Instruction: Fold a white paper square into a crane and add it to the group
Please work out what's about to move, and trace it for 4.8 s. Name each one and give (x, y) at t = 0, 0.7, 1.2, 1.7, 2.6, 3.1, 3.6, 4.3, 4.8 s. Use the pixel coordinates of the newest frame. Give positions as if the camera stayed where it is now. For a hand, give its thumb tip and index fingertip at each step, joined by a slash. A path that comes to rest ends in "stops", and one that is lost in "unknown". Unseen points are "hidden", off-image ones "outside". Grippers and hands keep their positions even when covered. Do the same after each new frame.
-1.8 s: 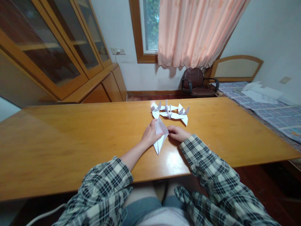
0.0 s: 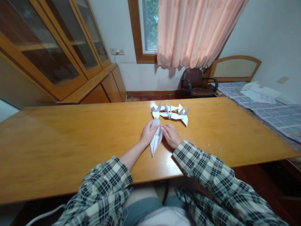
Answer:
right hand: (162, 129)/(159, 127) (159, 133)/(158, 124) (159, 134)/(158, 132) (158, 133)/(160, 134) (158, 134)/(159, 133) (158, 134)/(161, 133) stops

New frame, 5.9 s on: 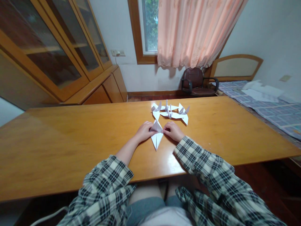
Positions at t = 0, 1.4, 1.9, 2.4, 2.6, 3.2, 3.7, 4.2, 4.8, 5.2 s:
left hand: (157, 132)/(157, 131) (157, 130)/(156, 131) (157, 130)/(157, 130) (158, 130)/(157, 129) (157, 130)/(157, 129) (157, 130)/(157, 130) (157, 130)/(157, 130) (151, 131)/(155, 132) stops
right hand: (161, 131)/(164, 132) (159, 141)/(163, 127) (159, 139)/(160, 125) (163, 129)/(163, 129) (163, 129)/(163, 129) (164, 130)/(163, 129) (165, 130)/(163, 129) (165, 130)/(162, 128) (165, 131)/(160, 131) (164, 131)/(160, 132)

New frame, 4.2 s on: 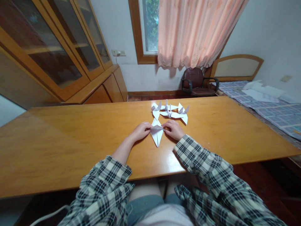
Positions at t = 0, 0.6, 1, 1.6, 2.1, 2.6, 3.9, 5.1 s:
left hand: (151, 130)/(154, 131) (150, 131)/(153, 132) (150, 131)/(153, 132) (153, 131)/(153, 132) (153, 131)/(156, 124) (157, 135)/(157, 127) (160, 150)/(159, 127) (154, 129)/(155, 123)

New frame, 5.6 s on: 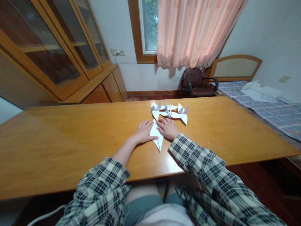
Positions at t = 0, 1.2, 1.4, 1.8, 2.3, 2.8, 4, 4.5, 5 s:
left hand: (158, 138)/(155, 122) (150, 136)/(156, 132) (152, 133)/(155, 133) (155, 135)/(158, 130) (157, 133)/(160, 132) (156, 141)/(158, 135) (155, 133)/(152, 135) stops
right hand: (157, 128)/(156, 122) (163, 132)/(157, 132) (162, 136)/(159, 134) (161, 139)/(160, 135) (161, 138)/(159, 134) (161, 136)/(160, 135) (158, 133)/(159, 134) stops

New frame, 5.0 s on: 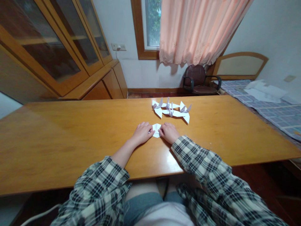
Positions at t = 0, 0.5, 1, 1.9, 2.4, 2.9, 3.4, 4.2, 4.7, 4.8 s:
left hand: (154, 131)/(151, 133) (155, 131)/(151, 133) (152, 132)/(152, 131) (144, 131)/(146, 132) (137, 129)/(137, 129) (155, 137)/(159, 136) (155, 133)/(156, 132) (161, 141)/(161, 129) (155, 145)/(163, 133) (153, 145)/(163, 135)
right hand: (159, 130)/(161, 131) (156, 131)/(161, 130) (159, 129)/(161, 129) (164, 130)/(163, 130) (167, 128)/(167, 126) (165, 128)/(168, 128) (161, 136)/(163, 137) (169, 126)/(164, 124) stops

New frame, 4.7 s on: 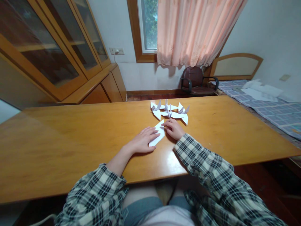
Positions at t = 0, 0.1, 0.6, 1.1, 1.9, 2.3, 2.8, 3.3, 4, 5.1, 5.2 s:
left hand: (155, 148)/(162, 135) (153, 147)/(162, 137) (151, 139)/(160, 136) (157, 139)/(156, 136) (158, 136)/(158, 134) (157, 133)/(155, 135) (155, 133)/(156, 132) (156, 133)/(158, 133) (157, 134)/(158, 132) (152, 134)/(160, 132) (153, 134)/(159, 132)
right hand: (167, 128)/(162, 126) (168, 128)/(161, 126) (164, 134)/(159, 133) (161, 140)/(159, 133) (160, 137)/(159, 134) (161, 133)/(162, 134) (160, 132)/(162, 133) (160, 132)/(162, 132) (159, 132)/(162, 131) (165, 131)/(161, 130) (165, 131)/(161, 130)

